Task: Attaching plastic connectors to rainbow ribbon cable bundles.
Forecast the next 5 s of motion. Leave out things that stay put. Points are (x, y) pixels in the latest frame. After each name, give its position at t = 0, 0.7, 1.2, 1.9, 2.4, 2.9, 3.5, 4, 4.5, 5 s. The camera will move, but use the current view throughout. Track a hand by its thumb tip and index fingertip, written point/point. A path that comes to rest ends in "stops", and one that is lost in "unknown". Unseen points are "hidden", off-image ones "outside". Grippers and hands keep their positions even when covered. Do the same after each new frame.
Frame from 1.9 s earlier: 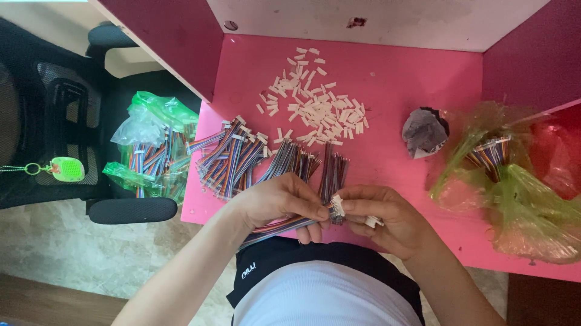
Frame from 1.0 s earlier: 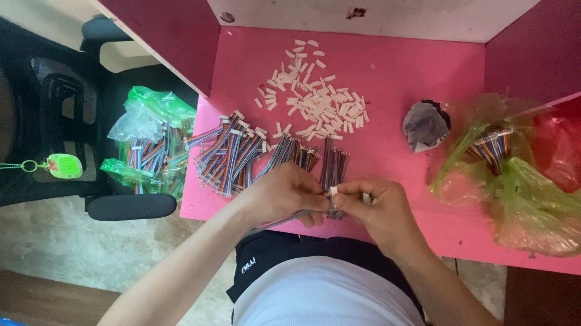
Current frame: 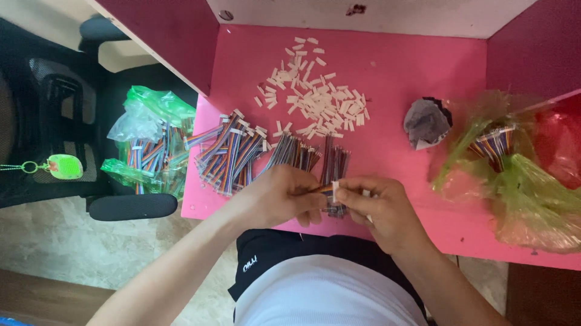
rainbow ribbon cable: (309, 192) (233, 162) (228, 162) stops
rainbow ribbon cable: hidden hidden (329, 171) (326, 174) (312, 209) (311, 214) (307, 219) (310, 218) (305, 222) (302, 221)
white plastic connector: (335, 191) (236, 132) (229, 129) stops
bunch of white plastic connectors: (367, 195) hidden hidden hidden hidden (375, 207) (373, 213) (372, 219) (367, 214) (362, 210)
left hand: (326, 204)/(324, 212) (230, 137)/(229, 134) (326, 184)/(316, 185) (325, 168)/(335, 172) (339, 182)/(340, 190) (340, 188)/(344, 194) (336, 188)/(342, 195) (332, 185)/(339, 189) (337, 192)/(341, 199) (327, 188)/(334, 192)
right hand: (342, 193)/(336, 189) (323, 198)/(336, 199) (323, 200)/(330, 187) (326, 212)/(330, 216) (356, 163)/(346, 173) (358, 166)/(354, 182) (352, 170)/(346, 193) (362, 168)/(370, 205) (351, 169)/(330, 183) (346, 176)/(328, 182)

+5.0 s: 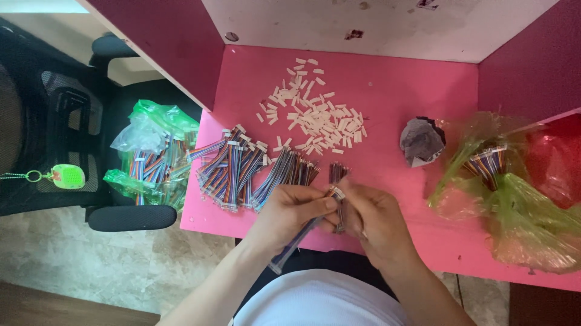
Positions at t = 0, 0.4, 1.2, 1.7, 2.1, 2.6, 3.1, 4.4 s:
rainbow ribbon cable: (303, 233) (296, 239) (284, 237) (285, 236) (284, 234) (282, 233) (282, 232) (307, 212)
white plastic connector: hidden (347, 198) (342, 219) (344, 218) (342, 215) (340, 219) (340, 219) (334, 209)
bunch of white plastic connectors: (363, 223) (360, 220) (376, 235) (375, 234) (378, 233) (377, 234) (375, 239) (366, 211)
left hand: (329, 201)/(335, 205) (330, 214)/(334, 219) (325, 224)/(329, 232) (327, 226)/(330, 233) (329, 225)/(327, 233) (326, 223)/(326, 230) (328, 224)/(325, 232) (324, 218)/(320, 229)
right hand: (347, 189)/(330, 194) (352, 204)/(340, 192) (355, 220)/(340, 211) (355, 218)/(340, 211) (354, 215)/(340, 207) (352, 217)/(339, 209) (352, 218)/(339, 211) (336, 217)/(333, 210)

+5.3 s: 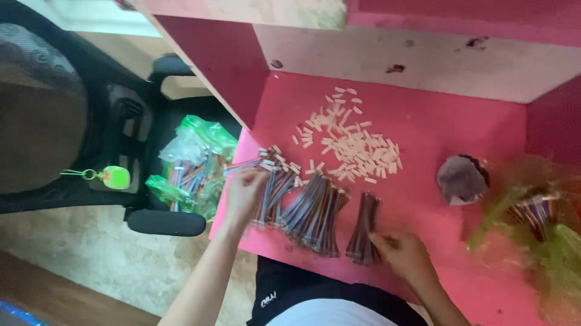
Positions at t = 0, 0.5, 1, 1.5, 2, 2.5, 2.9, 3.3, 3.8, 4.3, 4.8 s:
rainbow ribbon cable: hidden (359, 223) (365, 213) (370, 200) (347, 203) (334, 254) (332, 257) (328, 259) (324, 254) (319, 250) (313, 258)
bunch of white plastic connectors: hidden hidden hidden hidden hidden hidden hidden hidden hidden (383, 240) (389, 256)
left hand: (268, 176)/(267, 177) (299, 194)/(288, 164) (357, 222)/(356, 227) (362, 237)/(372, 235) (351, 199)/(359, 207) (365, 224)/(369, 229) (364, 226)/(369, 233) (364, 226)/(370, 233) (358, 221)/(365, 225) (350, 218)/(356, 226) (352, 241)/(353, 250)
right hand: (369, 234)/(376, 241) (358, 248)/(374, 242) (365, 234)/(363, 244) (367, 239)/(361, 247) (351, 251)/(349, 260) (378, 201)/(371, 222) (376, 206)/(368, 218) (380, 209)/(377, 226) (378, 209)/(379, 235) (383, 203)/(367, 206) (370, 239)/(355, 223)

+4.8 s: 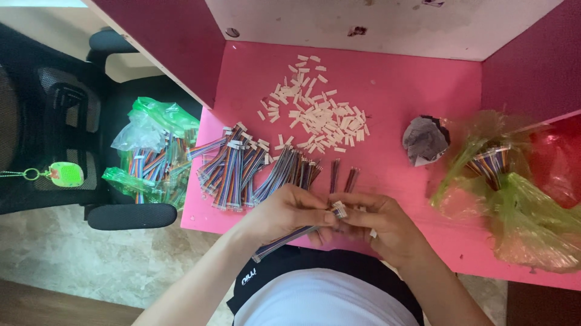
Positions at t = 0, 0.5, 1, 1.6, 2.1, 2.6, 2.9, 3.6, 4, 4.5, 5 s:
rainbow ribbon cable: (292, 235) (285, 233) (286, 229) (285, 225) (289, 221) (292, 223) (295, 219) (316, 198) (312, 197) (239, 176) (234, 177)
white plastic connector: (340, 208) (339, 213) (344, 216) (342, 215) (343, 209) (339, 208) (343, 207) (345, 196) (335, 195) (241, 141) (236, 147)
bunch of white plastic connectors: (369, 225) (374, 234) (375, 231) (376, 229) (374, 208) (368, 212) (371, 208) (374, 199) hidden hidden hidden
left hand: (330, 214)/(332, 223) (329, 217)/(333, 224) (329, 222)/(328, 232) (329, 220)/(328, 229) (330, 216)/(328, 224) (333, 217)/(330, 224) (327, 211)/(329, 218) (336, 206)/(330, 216) (327, 203)/(313, 213) (241, 146)/(240, 144) (330, 197)/(334, 202)
right hand: (349, 210)/(334, 197) (352, 217)/(336, 210) (357, 213)/(344, 209) (355, 211)/(343, 206) (351, 209)/(342, 202) (341, 212)/(338, 204) (347, 211)/(343, 202) (343, 200)/(339, 193) (337, 198)/(330, 193) (319, 218)/(335, 207) (330, 212)/(328, 217)

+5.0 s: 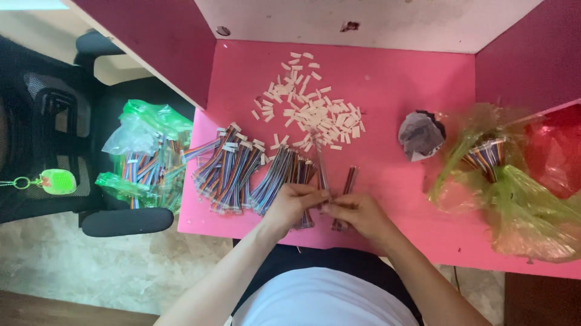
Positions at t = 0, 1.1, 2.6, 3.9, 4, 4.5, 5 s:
rainbow ribbon cable: (322, 177) (310, 236) (322, 240) (303, 241) (302, 240) (301, 234) (303, 235)
left hand: (327, 195)/(331, 200) (333, 202)/(339, 203) (334, 196)/(342, 202) (329, 221)/(327, 230) (329, 221)/(326, 231) (330, 218)/(328, 226) (326, 222)/(327, 231)
right hand: (327, 210)/(325, 215) (361, 172)/(369, 206) (351, 178)/(337, 193) (356, 212)/(343, 207) (356, 211)/(343, 206) (355, 209)/(344, 205) (354, 220)/(341, 215)

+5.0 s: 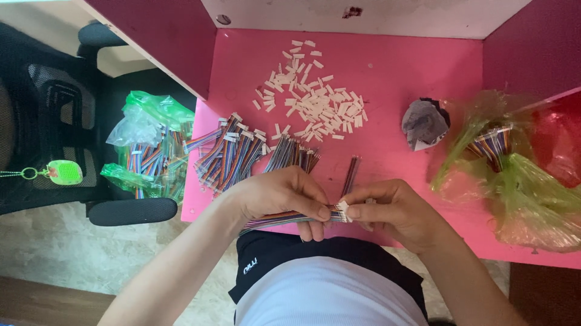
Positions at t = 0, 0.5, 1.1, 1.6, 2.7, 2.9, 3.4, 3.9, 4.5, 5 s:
rainbow ribbon cable: (286, 218) (287, 220) (287, 219) (287, 221) (292, 214) (315, 196) (310, 192) (219, 162) stops
rainbow ribbon cable: (349, 179) (349, 179) (349, 179) (349, 179) (349, 179) (349, 179) (349, 179) (347, 187) (343, 179) (329, 146)
white plastic connector: (344, 212) (346, 215) (343, 203) (344, 205) (340, 198) (335, 197) (335, 190) (221, 127) (219, 132) (219, 132)
left hand: (325, 214)/(326, 223) (327, 220)/(328, 229) (329, 212)/(327, 220) (331, 213)/(329, 221) (328, 208)/(329, 217) (330, 207)/(320, 217) (324, 198)/(319, 206) (226, 134)/(208, 122) (340, 193)/(338, 198) (343, 186)/(351, 188)
right hand: (354, 212)/(341, 207) (356, 215)/(343, 210) (352, 203)/(343, 198) (354, 205)/(344, 198) (344, 205)/(340, 198) (337, 205)/(335, 200) (339, 193)/(336, 190) (336, 215)/(353, 219) (343, 202)/(341, 203) (346, 195)/(340, 200)

